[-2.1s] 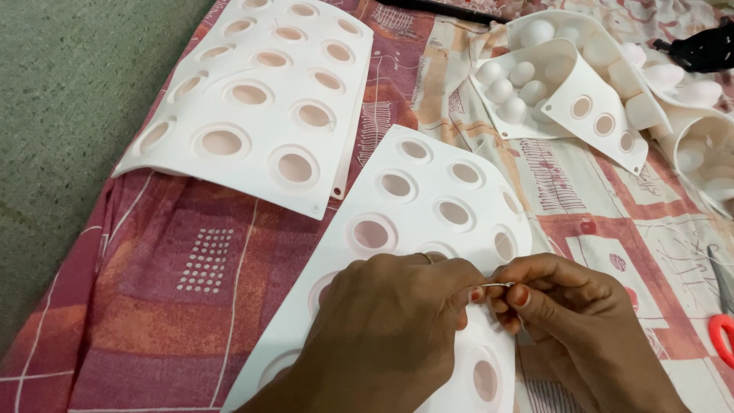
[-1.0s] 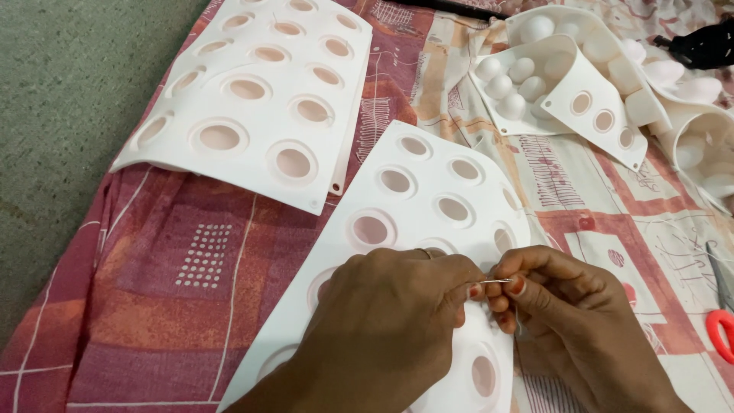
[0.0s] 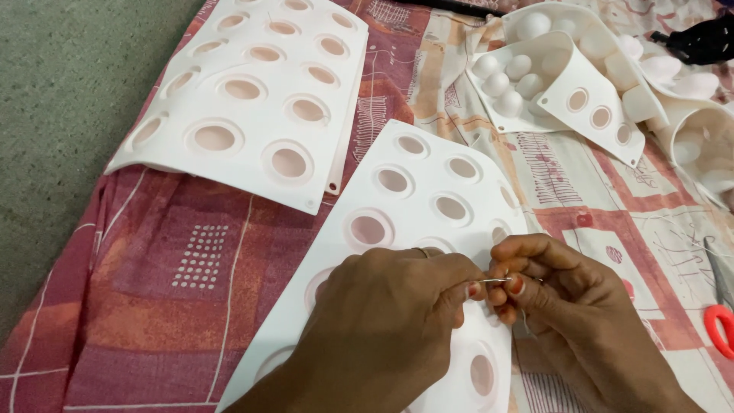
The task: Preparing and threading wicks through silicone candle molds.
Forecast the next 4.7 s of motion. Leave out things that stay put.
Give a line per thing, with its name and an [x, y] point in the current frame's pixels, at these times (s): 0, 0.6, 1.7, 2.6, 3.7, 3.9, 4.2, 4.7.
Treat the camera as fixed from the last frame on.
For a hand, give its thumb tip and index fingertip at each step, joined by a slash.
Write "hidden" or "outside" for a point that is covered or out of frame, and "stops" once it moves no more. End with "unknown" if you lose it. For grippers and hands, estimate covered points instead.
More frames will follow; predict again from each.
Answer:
white silicone candle mold: [390, 278] [390, 278] [390, 278] [390, 278] [390, 278] [392, 284] [360, 264] [330, 248]
long metal needle: [482, 281] [483, 287] [483, 288] [479, 288] [548, 217] [571, 208] stops
white wick string: [522, 310] [517, 315] [513, 314] [493, 289] [628, 249] [641, 260] [658, 253] [674, 241]
left hand: [455, 289]/[465, 298] [453, 297]/[473, 295] [448, 302]/[471, 296] [446, 310]/[462, 301] [386, 225]/[347, 182] [378, 247]/[333, 203] [380, 195]/[361, 137] [434, 165]/[440, 109]
right hand: [515, 278]/[495, 266] [512, 287]/[494, 286] [513, 291]/[498, 286] [514, 292]/[501, 281] [623, 248]/[614, 238] [659, 238]/[655, 234] [661, 236]/[656, 229] [662, 238]/[660, 229]

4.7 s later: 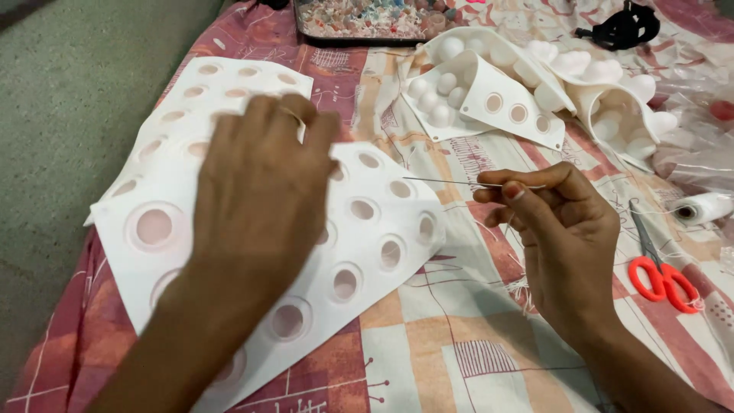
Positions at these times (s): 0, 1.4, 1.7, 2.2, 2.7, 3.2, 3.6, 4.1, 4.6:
white silicone candle mold: [287, 252] [306, 222] [307, 222] [312, 220] [314, 219] [321, 219] [318, 220] [314, 220] [315, 248]
long metal needle: [454, 181] [401, 260] [394, 263] [396, 264] [388, 267] [366, 262] [364, 262] [367, 255] [371, 248]
white wick string: [525, 189] [467, 289] [457, 295] [453, 302] [438, 313] hidden hidden hidden hidden
left hand: [332, 167]/[324, 126] [319, 204]/[322, 219] [320, 204]/[321, 221] [319, 207]/[313, 234] [319, 206]/[319, 227] [326, 213]/[328, 220] [318, 204]/[334, 212] [339, 214]/[343, 214] [357, 241]/[351, 236]
right hand: [517, 189]/[514, 183] [461, 273]/[471, 254] [454, 286]/[458, 271] [454, 293]/[453, 274] [436, 306]/[430, 286] [382, 293]/[383, 281] [390, 296]/[385, 281] [370, 314]/[369, 290] [408, 271]/[387, 251]

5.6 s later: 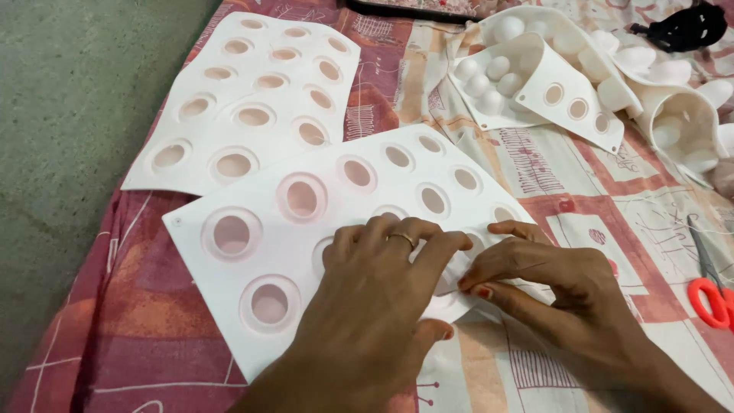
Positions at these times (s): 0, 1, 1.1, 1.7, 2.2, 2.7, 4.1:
white silicone candle mold: [361, 247] [375, 257] [376, 258] [386, 258] [386, 273] [398, 269] [445, 241]
long metal needle: hidden [470, 301] [474, 306] [500, 301] [523, 297] [529, 287] [638, 169]
left hand: [444, 335]/[460, 242] [443, 326]/[458, 280] [450, 316]/[454, 295] [447, 308]/[452, 300] [442, 326]/[433, 319] [442, 296]/[438, 308] [373, 207]/[359, 191]
right hand: [485, 293]/[471, 289] [514, 313]/[498, 307] [515, 322]/[495, 315] [520, 348]/[491, 338] [569, 309]/[546, 297] [568, 295]/[554, 287] [616, 189]/[614, 171]

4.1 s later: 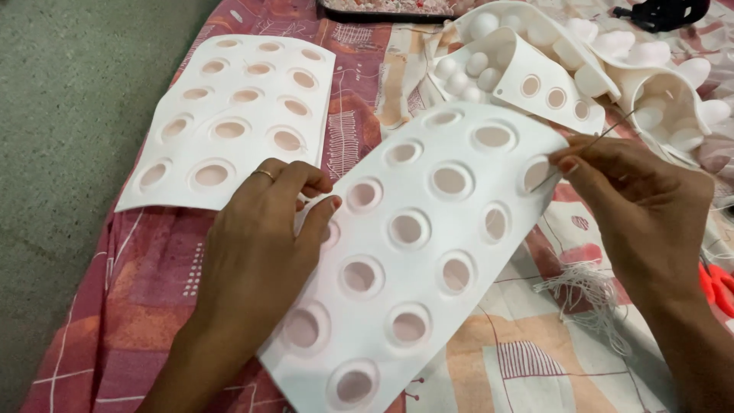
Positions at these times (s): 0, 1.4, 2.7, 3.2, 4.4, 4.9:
white silicone candle mold: [407, 235] [375, 245] stops
long metal needle: [587, 147] [556, 185] [483, 276] [439, 270] [394, 221] [399, 224]
left hand: [329, 209]/[316, 194] [374, 254]/[361, 253] [436, 299]/[443, 277] [429, 271]/[440, 257] [387, 234]/[397, 236] [388, 237]/[399, 232]
right hand: [568, 168]/[566, 151] [544, 196]/[531, 188] [484, 285]/[473, 285] [478, 269]/[455, 282] [534, 304]/[533, 299] [566, 284]/[553, 255]

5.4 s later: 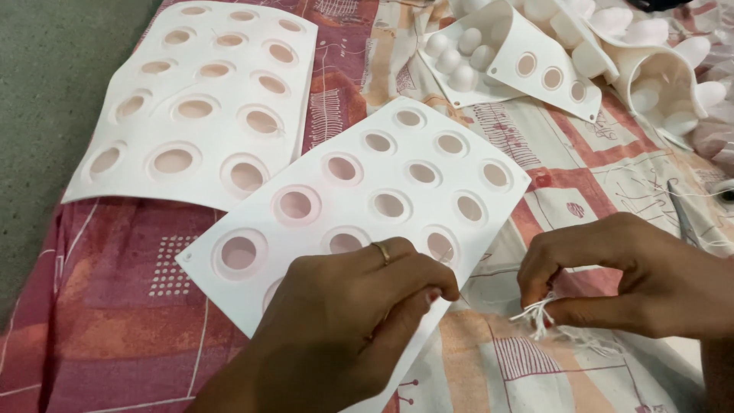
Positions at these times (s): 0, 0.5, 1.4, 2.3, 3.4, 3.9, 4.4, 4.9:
long metal needle: [416, 267] [435, 315] hidden hidden [369, 313] [353, 292] [347, 326] [346, 288]
white wick string: hidden hidden [462, 315] hidden hidden hidden [457, 202] [425, 116]
bunch of cut white wicks: [553, 321] [479, 330] [589, 292] stops
left hand: [426, 292]/[441, 283] [464, 371]/[445, 336] [439, 304]/[430, 297] outside [342, 264]/[286, 290] [351, 264]/[313, 259] [352, 263]/[311, 236] [340, 257]/[310, 264]
right hand: [544, 323]/[534, 308] [493, 337]/[477, 322] [593, 279]/[574, 221] [285, 308]/[241, 282] [419, 304]/[407, 264] [413, 284]/[410, 272] [469, 164]/[460, 168] [441, 69]/[428, 83]

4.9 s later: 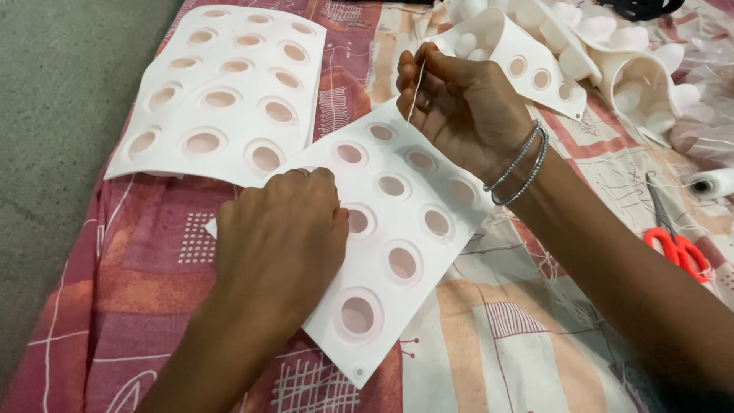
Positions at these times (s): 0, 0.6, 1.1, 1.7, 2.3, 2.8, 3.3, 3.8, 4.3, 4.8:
long metal needle: [345, 236] [345, 201] [365, 188] [391, 170] [394, 185] [407, 184] [399, 185] stops
white wick string: [416, 89] [460, 184] [450, 180] [440, 175] [423, 195] [430, 204] [429, 201] [428, 202] [426, 198] [425, 194]
left hand: [341, 207]/[315, 213] [334, 208]/[324, 211] [346, 197]/[325, 193] [387, 174]/[380, 164] [398, 189]/[388, 179] [401, 183]/[388, 173] [394, 182]/[385, 180] stops
right hand: [431, 48]/[419, 59] [464, 156]/[459, 176] [458, 167]/[449, 188] [448, 178]/[433, 172] [440, 194]/[429, 192] [440, 205]/[431, 199] [436, 203]/[426, 201] [436, 204]/[426, 197] [428, 202]/[422, 191] [427, 204]/[424, 173]

